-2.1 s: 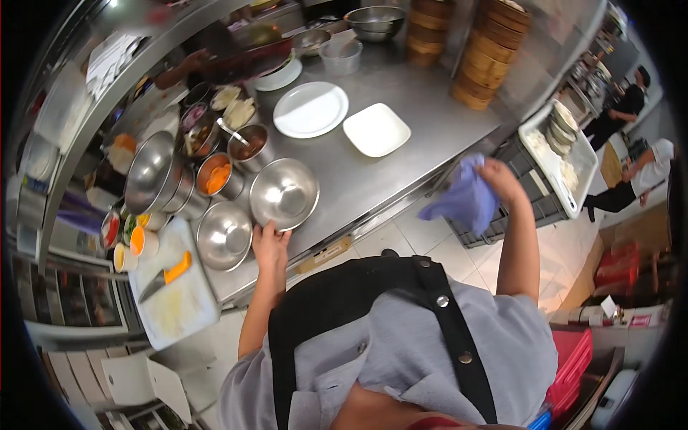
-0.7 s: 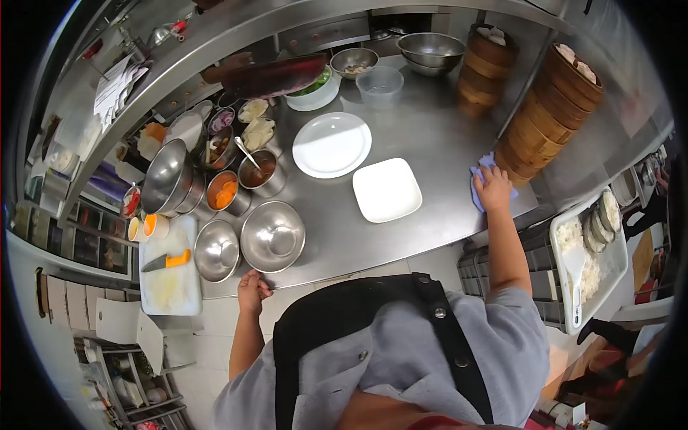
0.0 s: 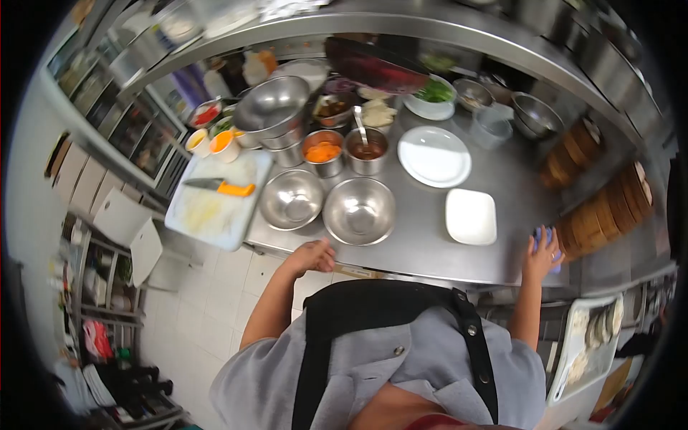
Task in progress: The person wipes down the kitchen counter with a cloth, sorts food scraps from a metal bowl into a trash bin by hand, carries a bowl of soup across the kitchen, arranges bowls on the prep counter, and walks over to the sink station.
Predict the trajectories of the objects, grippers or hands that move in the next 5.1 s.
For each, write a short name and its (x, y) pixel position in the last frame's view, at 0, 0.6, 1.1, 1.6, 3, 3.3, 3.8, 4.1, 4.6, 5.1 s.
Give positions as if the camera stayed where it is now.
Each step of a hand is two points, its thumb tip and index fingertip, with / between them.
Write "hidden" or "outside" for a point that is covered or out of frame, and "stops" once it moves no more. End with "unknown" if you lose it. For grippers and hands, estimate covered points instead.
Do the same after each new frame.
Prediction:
white bowl of green soup on a saucer: (432, 97) (432, 97) (432, 97) (432, 97) (432, 97) (432, 97) (426, 106) (424, 116) (424, 110) (427, 87)
left hand: (321, 236)/(325, 244) (212, 109)/(211, 108) (227, 96)/(219, 89) (213, 91)/(209, 84) (340, 69)/(342, 62) (403, 78)/(403, 92) (400, 83)/(396, 93) (401, 88)/(405, 94) (408, 89)/(411, 93) (400, 74)/(406, 77)
right hand: (533, 238)/(545, 227) (415, 202)/(403, 187) (401, 180)/(397, 170) (413, 179)/(411, 174) (462, 194)/(460, 190) (471, 132)/(467, 130) (458, 94)/(451, 98) (452, 93)/(447, 94) (456, 94)/(453, 94) (462, 78)/(455, 76)

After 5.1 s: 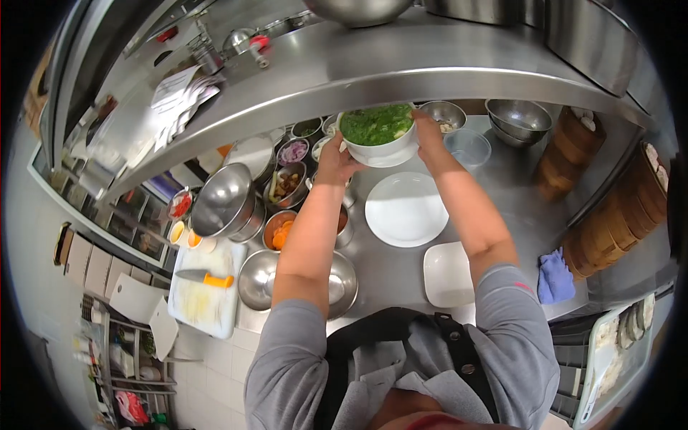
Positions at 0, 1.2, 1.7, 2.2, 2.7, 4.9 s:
white bowl of green soup on a saucer: (378, 132) (185, 411) outside outside hidden hidden
left hand: (338, 132)/(349, 131) outside/(181, 427) outside unknown
right hand: (413, 111)/(406, 110) (178, 391)/(179, 384) (150, 427)/(152, 426) outside unknown

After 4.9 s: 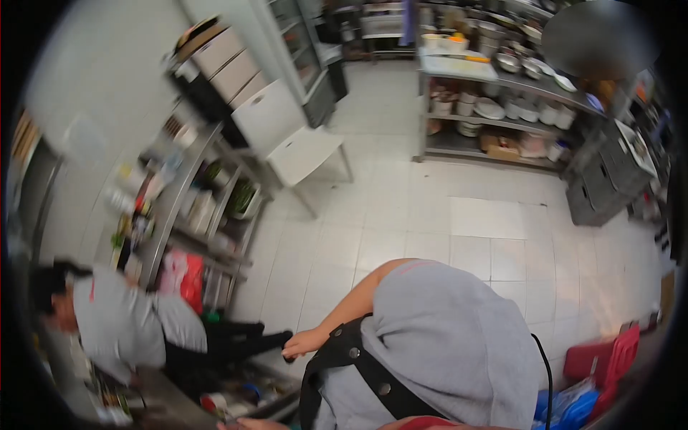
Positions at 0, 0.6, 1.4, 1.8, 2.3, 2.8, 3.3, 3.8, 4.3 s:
left hand: (230, 421)/(221, 423) (411, 163)/(419, 157) (505, 110)/(506, 111) (525, 95)/(523, 104) (536, 95)/(538, 102) (512, 92)/(522, 89) (548, 82)/(551, 79) (551, 80)/(551, 87) (540, 83)/(539, 89)
right hand: (283, 356)/(292, 359) (466, 172)/(460, 175) (520, 172)/(520, 176) (550, 143)/(549, 149) (534, 109)/(534, 111) (554, 143)/(555, 151) (590, 93)/(592, 89) (580, 94)/(581, 92) (581, 95)/(584, 91)

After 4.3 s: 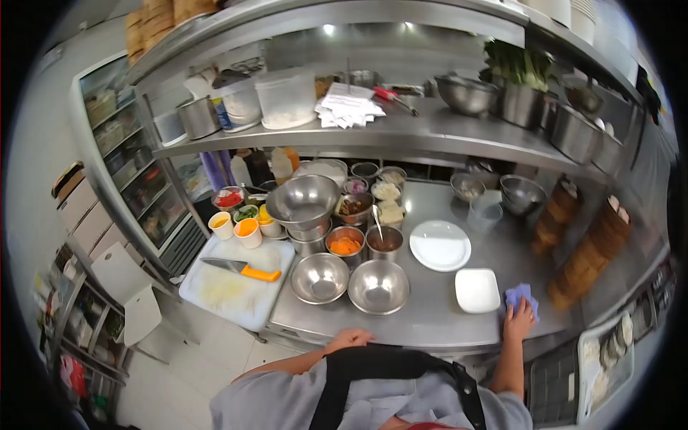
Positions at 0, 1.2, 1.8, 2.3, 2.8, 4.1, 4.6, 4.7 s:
clear plastic tub: (484, 215) (484, 211) (434, 191) stops
white oval plate: (440, 245) (440, 245) (440, 245) (440, 245) (440, 245) (468, 236) stops
left hand: (369, 334)/(371, 340) (315, 315)/(307, 324) (313, 313)/(307, 322) (312, 311)/(308, 320) (314, 316)/(313, 315) (298, 309)/(292, 313) (293, 305)/(290, 310) (290, 302)/(289, 308)
right hand: (512, 307)/(524, 296) (486, 220)/(487, 213) (437, 201)/(435, 196) (475, 221)/(474, 213) (472, 342)/(480, 336) (460, 250)/(452, 248) (431, 280)/(429, 278) (431, 286)/(429, 283)

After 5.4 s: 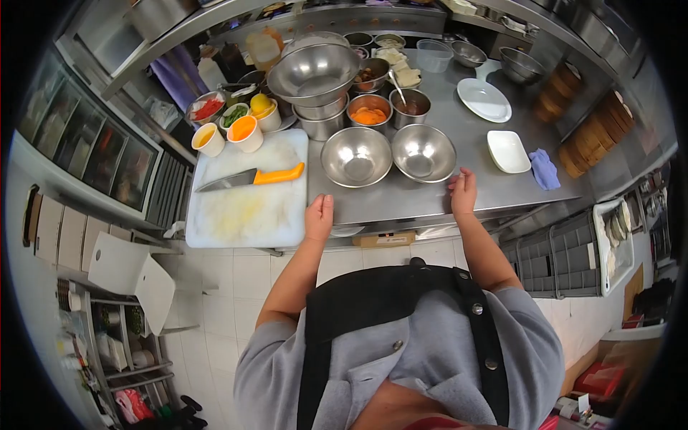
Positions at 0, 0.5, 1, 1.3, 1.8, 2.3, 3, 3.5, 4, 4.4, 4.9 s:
steel mixing bowl: hidden hidden hidden hidden hidden hidden hidden hidden outside (459, 118) (412, 119)
golden-brown food pieces: hidden hidden hidden hidden hidden (363, 52) hidden hidden (513, 142) (530, 120) (416, 133)
left hand: (327, 196)/(327, 209) (289, 190)/(290, 203) (282, 190)/(286, 202) stops
right hand: (459, 174)/(457, 170) (461, 128)/(459, 124) (367, 67)/(361, 67) (361, 71)/(357, 70) (351, 84)/(347, 79) (360, 54)/(360, 52) unknown

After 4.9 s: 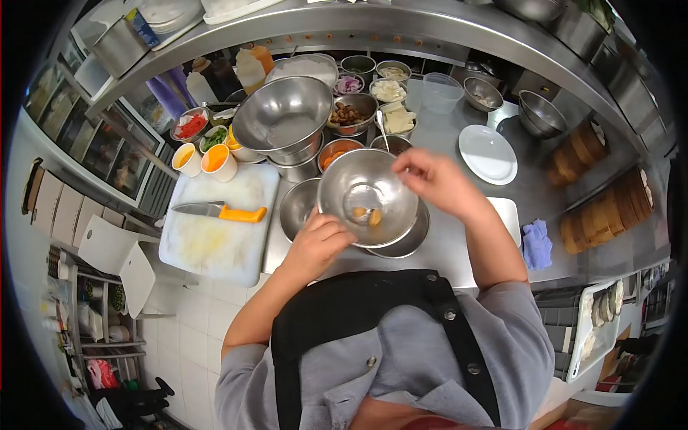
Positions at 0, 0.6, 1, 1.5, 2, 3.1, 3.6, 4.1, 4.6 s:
steel mixing bowl: (368, 198) (312, 201) (321, 198) (320, 198) (353, 174) (368, 177) (374, 182) (361, 160) (281, 64)
golden-brown food pieces: (368, 215) (315, 216) (323, 213) (323, 214) (350, 193) (360, 197) (365, 199) (352, 193) hidden
dark mushroom piece: hidden hidden hidden hidden (373, 124) (371, 184) (377, 185) hidden hidden
left hand: (346, 245)/(352, 238) (308, 250)/(308, 241) (313, 245)/(314, 236) (310, 246)/(313, 237) (340, 218)/(341, 209) (353, 226)/(357, 220) (354, 236)/(360, 229) (345, 221)/(352, 213) (267, 107)/(274, 105)
right hand: (405, 178)/(398, 169) (363, 121)/(362, 120) (348, 116)/(339, 115) (342, 119)/(340, 115) (374, 134)/(363, 125) (403, 156)/(405, 121) (410, 164)/(409, 129) (362, 198)/(340, 183) (262, 101)/(257, 95)

